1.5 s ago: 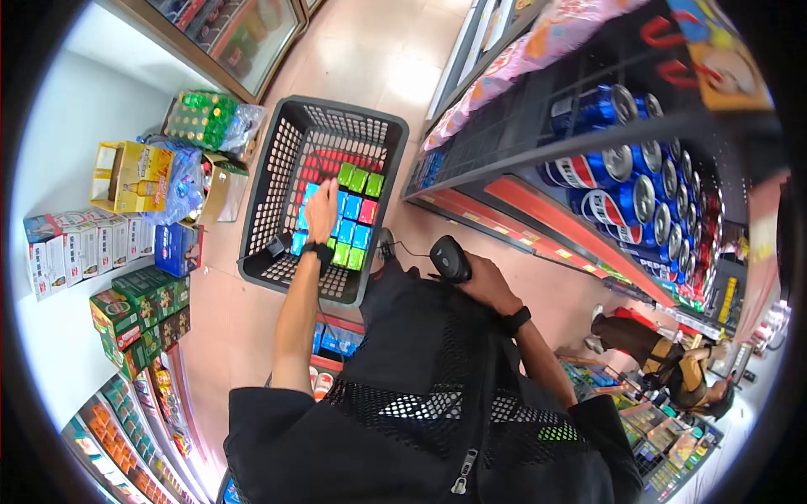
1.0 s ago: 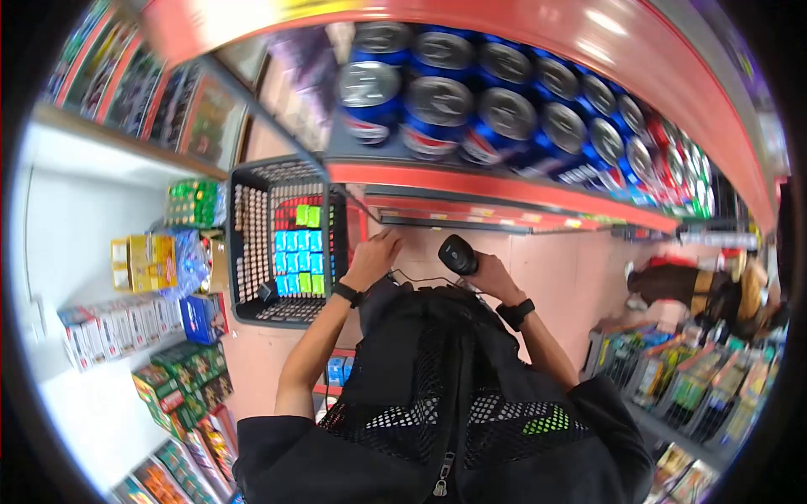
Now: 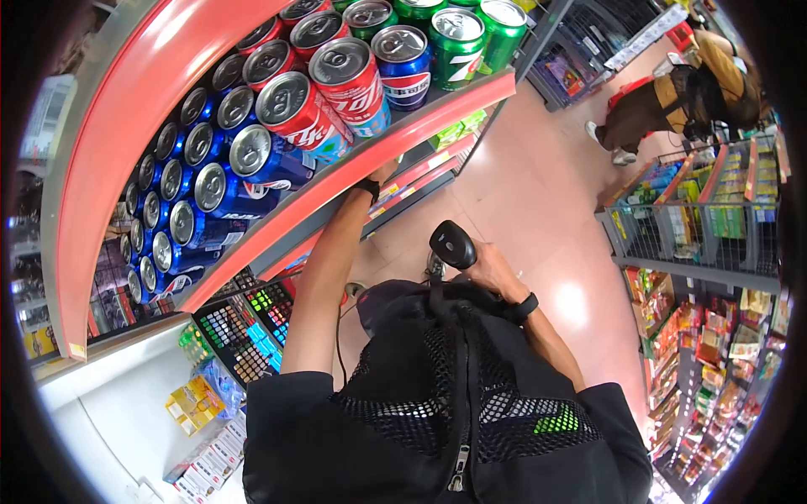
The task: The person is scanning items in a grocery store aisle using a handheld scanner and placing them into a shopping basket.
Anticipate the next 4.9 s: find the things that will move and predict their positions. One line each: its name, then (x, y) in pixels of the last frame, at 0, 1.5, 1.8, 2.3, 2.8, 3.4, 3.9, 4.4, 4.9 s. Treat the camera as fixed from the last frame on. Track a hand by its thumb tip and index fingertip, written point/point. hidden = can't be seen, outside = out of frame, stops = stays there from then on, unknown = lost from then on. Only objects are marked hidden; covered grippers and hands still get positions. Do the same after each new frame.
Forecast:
black handheld barcode scanner: (453, 244) (293, 343) (285, 351) (287, 338) (285, 333) (302, 328) (406, 264) (462, 267) (453, 268)
small green drink carton: hidden (267, 338) (241, 340) (252, 313) (252, 317) stops
left hand: (399, 154)/(392, 137) (265, 346)/(250, 346) (244, 348)/(226, 346) (252, 326)/(242, 312) (260, 320)/(252, 308) (272, 341)/(271, 346) (382, 221)/(380, 205) (440, 137)/(457, 113) (416, 142)/(434, 128)
right hand: (456, 265)/(460, 250) (304, 350)/(294, 339) (293, 360)/(289, 348) (291, 349)/(290, 335) (288, 345)/(288, 329) (307, 340)/(307, 323) (415, 284)/(412, 265) (464, 288)/(465, 271) (460, 286)/(460, 272)

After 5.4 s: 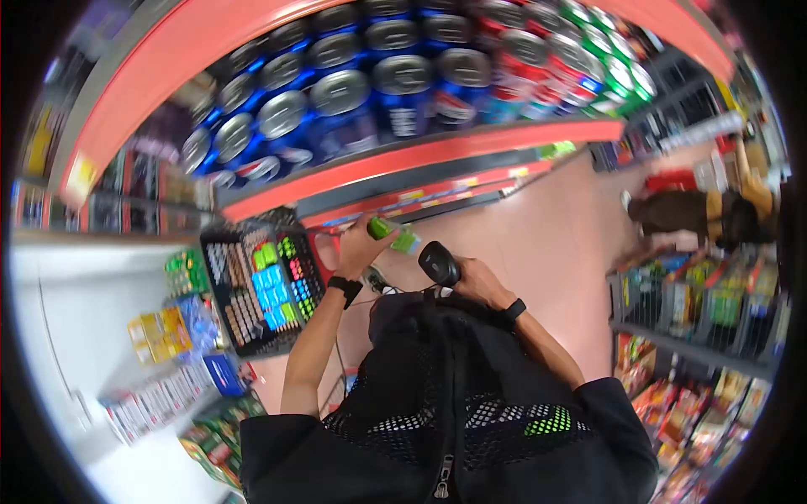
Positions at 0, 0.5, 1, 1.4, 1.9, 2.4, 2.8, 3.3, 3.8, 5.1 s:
black handheld barcode scanner: (439, 263) (320, 324) (299, 307) (319, 287) (309, 272) (311, 279) (346, 270) (501, 245) (523, 270) (384, 309)
small green drink carton: (393, 236) (286, 325) (255, 306) (240, 257) (250, 261) (259, 265) stops
small green drink carton: hidden hidden hidden hidden hidden hidden hidden hidden (532, 128) (335, 306)
left hand: (397, 234)/(375, 215) (279, 325)/(269, 324) (254, 305)/(240, 301) (247, 265)/(235, 251) (262, 264)/(260, 250) (241, 273)/(243, 275) (319, 284)/(320, 283) (491, 182)/(502, 162) (527, 136)/(526, 113) (335, 308)/(314, 308)
right hand: (446, 282)/(448, 264) (334, 328)/(326, 320) (310, 312)/(302, 302) (325, 297)/(321, 284) (307, 284)/(312, 268) (312, 293)/(317, 277) (354, 289)/(348, 265) (500, 265)/(503, 254) (518, 289)/(525, 274) (400, 315)/(387, 304)

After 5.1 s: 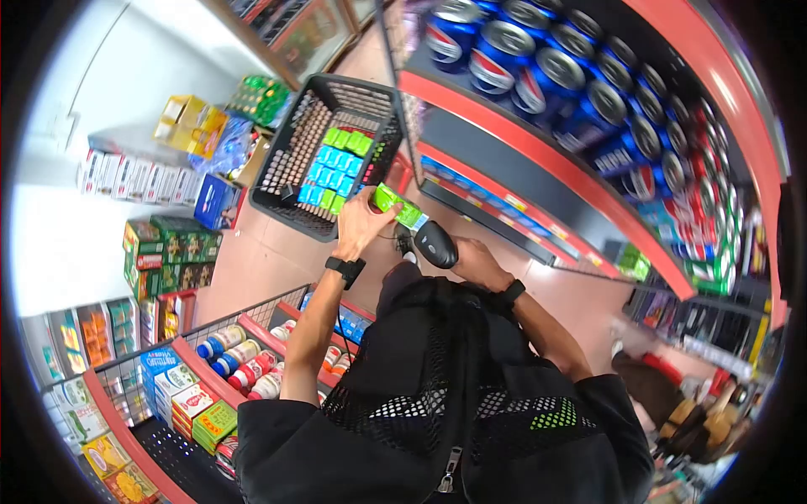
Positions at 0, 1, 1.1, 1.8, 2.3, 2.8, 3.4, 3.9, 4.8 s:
black handheld barcode scanner: (435, 244) (403, 186) (404, 184) (395, 177) (381, 196) (472, 240) (494, 252) (489, 258) (440, 273)
small green drink carton: (398, 207) (379, 119) (383, 123) (388, 132) stops
small green drink carton: hidden hidden hidden hidden hidden (643, 260) (636, 259) (633, 259) (505, 248)
left hand: (400, 207)/(376, 192) (376, 131)/(381, 109) (379, 134)/(387, 110) (347, 103)/(347, 107) (402, 230)/(400, 217) (470, 259)/(467, 245) (489, 271)/(487, 259) (485, 277)/(481, 258) (442, 290)/(437, 275)
right hand: (444, 260)/(440, 243) (397, 196)/(405, 188) (397, 194)/(405, 186) (388, 191)/(398, 185) (377, 212)/(380, 186) (555, 245)/(565, 233) (625, 255)/(642, 261) (623, 259)/(643, 259) (507, 245)/(517, 222)

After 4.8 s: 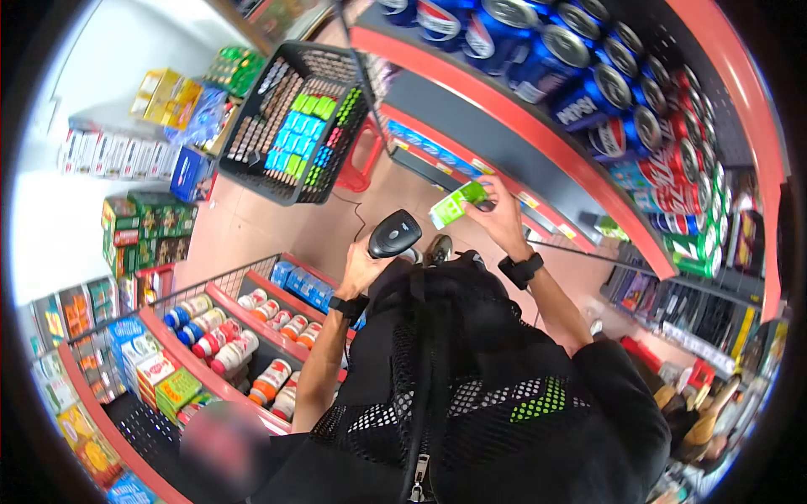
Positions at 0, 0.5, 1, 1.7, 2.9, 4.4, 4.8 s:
black handheld barcode scanner: (393, 234) (331, 250) (308, 237) (280, 233) (296, 255) (422, 228) (423, 229)
small green drink carton: (456, 204) (328, 217) (267, 152) (324, 81) hidden hidden hidden
left hand: (396, 252)/(391, 236) (336, 262)/(333, 260) (317, 247)/(312, 240) (289, 230)/(284, 231) (305, 258)/(297, 255) (426, 243)/(416, 238) (427, 244)/(418, 234)
right hand: (465, 205)/(477, 181) (351, 204)/(349, 179) (282, 145)/(284, 120) (330, 83)/(331, 66) (265, 108)/(277, 106) (602, 212)/(613, 208) (602, 209)/(612, 205)

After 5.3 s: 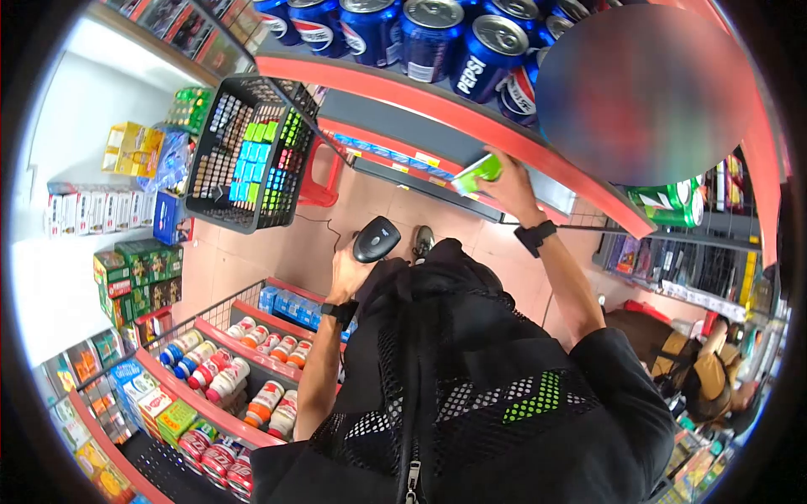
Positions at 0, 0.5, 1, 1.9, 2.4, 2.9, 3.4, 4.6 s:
black handheld barcode scanner: (376, 239) (362, 261) (309, 257) (262, 289) (271, 266) (260, 263) (255, 288) (250, 340)
small green drink carton: (477, 174) (390, 210) (332, 201) (271, 101) (301, 107) stops
left hand: (381, 254)/(369, 241) (366, 275)/(357, 269) (310, 270)/(306, 265) (267, 291)/(260, 289) (272, 268)/(270, 268) (261, 266)/(259, 267) (262, 291)/(257, 290) (250, 344)/(246, 335)
right hand: (478, 174)/(489, 148) (388, 215)/(384, 185) (321, 206)/(315, 184) (259, 104)/(259, 90) (290, 108)/(290, 99) (271, 109)/(276, 100) (264, 169)/(273, 165) (360, 219)/(368, 217)

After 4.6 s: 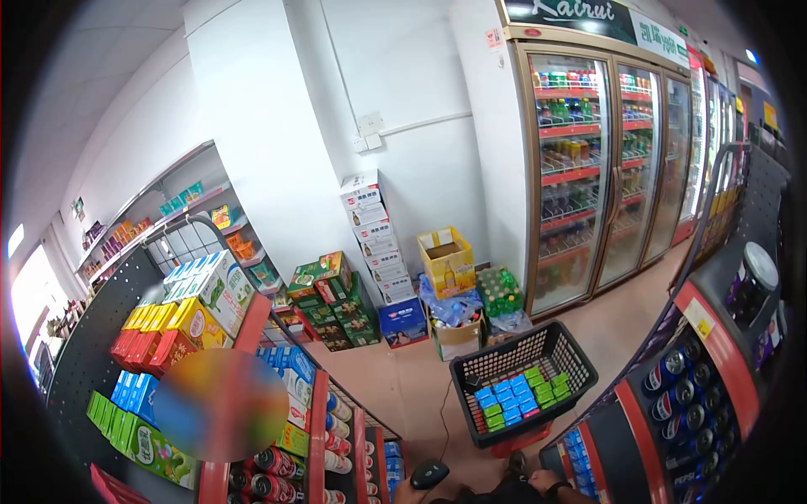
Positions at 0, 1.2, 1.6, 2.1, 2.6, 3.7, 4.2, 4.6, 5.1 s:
black handheld barcode scanner: (429, 474) (467, 463) (459, 462) (468, 460) (454, 450) (461, 456) (458, 452) (434, 464) (453, 475)
small green drink carton: (560, 379) (560, 379) (560, 379) (560, 379) (560, 379) (557, 378) (559, 364) (530, 354) (493, 452)
left hand: (431, 477)/(426, 468) (465, 474)/(462, 463) (457, 474)/(454, 462) (466, 476)/(464, 464) (456, 459)/(451, 452) (468, 458)/(461, 456) (464, 454)/(457, 454) (437, 470)/(431, 466) (453, 483)/(451, 472)
right hand: (528, 480)/(531, 482) (522, 481)/(525, 479) (523, 486)/(526, 486) (544, 463)/(546, 466) (522, 418)/(525, 423) (554, 373)/(559, 364) (554, 361)/(560, 351) (527, 355)/(532, 342) (491, 448)/(498, 438)

